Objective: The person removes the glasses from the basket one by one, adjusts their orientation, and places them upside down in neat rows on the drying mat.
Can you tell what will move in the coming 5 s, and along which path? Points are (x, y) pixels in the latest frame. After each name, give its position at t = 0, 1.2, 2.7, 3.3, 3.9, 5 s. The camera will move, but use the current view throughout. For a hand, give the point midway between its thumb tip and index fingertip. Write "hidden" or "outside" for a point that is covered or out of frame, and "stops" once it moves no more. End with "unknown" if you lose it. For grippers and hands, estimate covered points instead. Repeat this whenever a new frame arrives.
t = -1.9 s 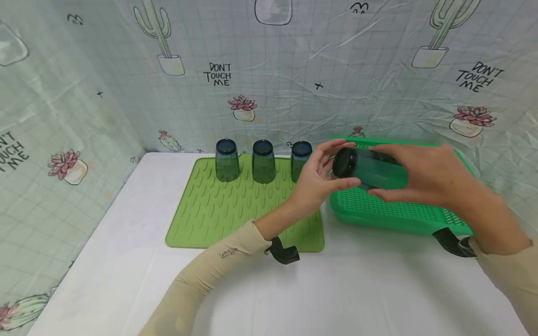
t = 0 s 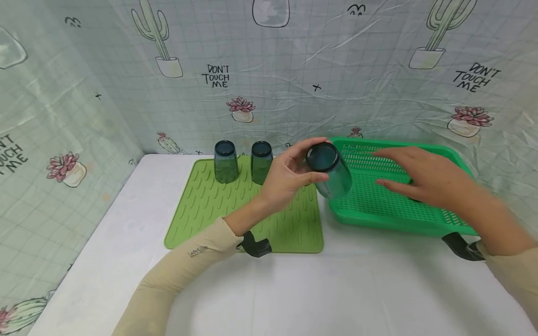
dark teal drinking glass: (330, 170) (279, 170) (247, 182) (226, 178) (224, 177) (218, 179)
left hand: (323, 159) (278, 160) (245, 171) (222, 166) (220, 166) (215, 166)
right hand: (376, 170) (422, 158) (424, 169) stops

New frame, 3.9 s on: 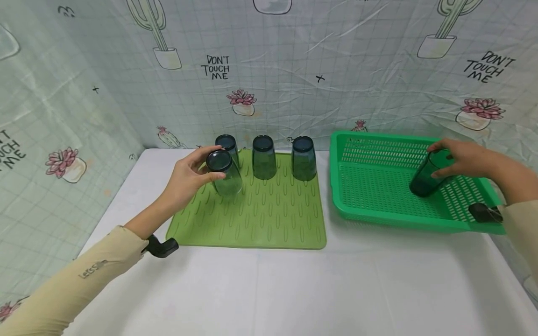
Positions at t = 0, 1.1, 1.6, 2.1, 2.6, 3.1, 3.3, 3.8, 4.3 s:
dark teal drinking glass: (430, 174) (430, 174) (430, 174) (430, 174) (431, 175) (425, 172) (422, 171) (418, 172) (415, 172)
left hand: (220, 161) (215, 161) (216, 163) (216, 163) (216, 163) (215, 156) (213, 150) (224, 153) (236, 162)
right hand: (431, 163) (432, 165) (431, 165) (435, 167) (433, 168) (424, 166) (423, 167) (419, 170) (416, 168)

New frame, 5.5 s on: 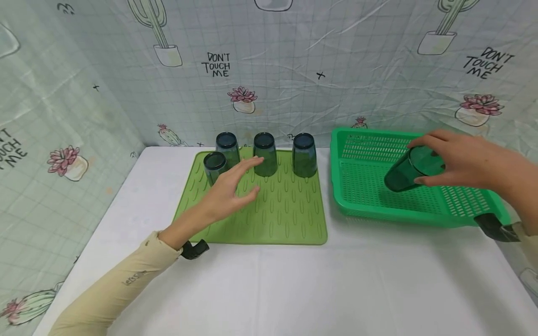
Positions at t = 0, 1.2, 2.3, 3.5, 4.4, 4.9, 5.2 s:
dark teal drinking glass: (414, 169) (400, 166) (374, 169) (367, 165) (375, 160) (369, 158) (363, 157)
left hand: (260, 174) (287, 182) (345, 179) (356, 168) (352, 153) (343, 146) (340, 145)
right hand: (412, 167) (398, 165) (376, 171) (372, 166) (378, 166) (370, 163) (361, 162)

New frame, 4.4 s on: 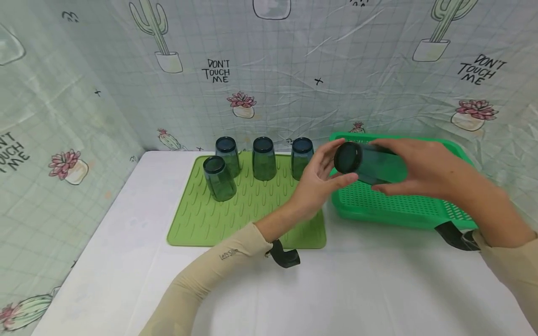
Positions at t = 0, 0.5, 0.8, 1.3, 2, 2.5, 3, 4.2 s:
dark teal drinking glass: (371, 163) (365, 161) (359, 160) (333, 158) (289, 157) (269, 161) (261, 170) (263, 179)
left hand: (348, 157) (340, 150) (336, 149) (316, 144) (277, 145) (262, 149) (257, 158) (260, 162)
right hand: (374, 169) (366, 167) (357, 165) (363, 167) (373, 170) (372, 175) (381, 177) (376, 183)

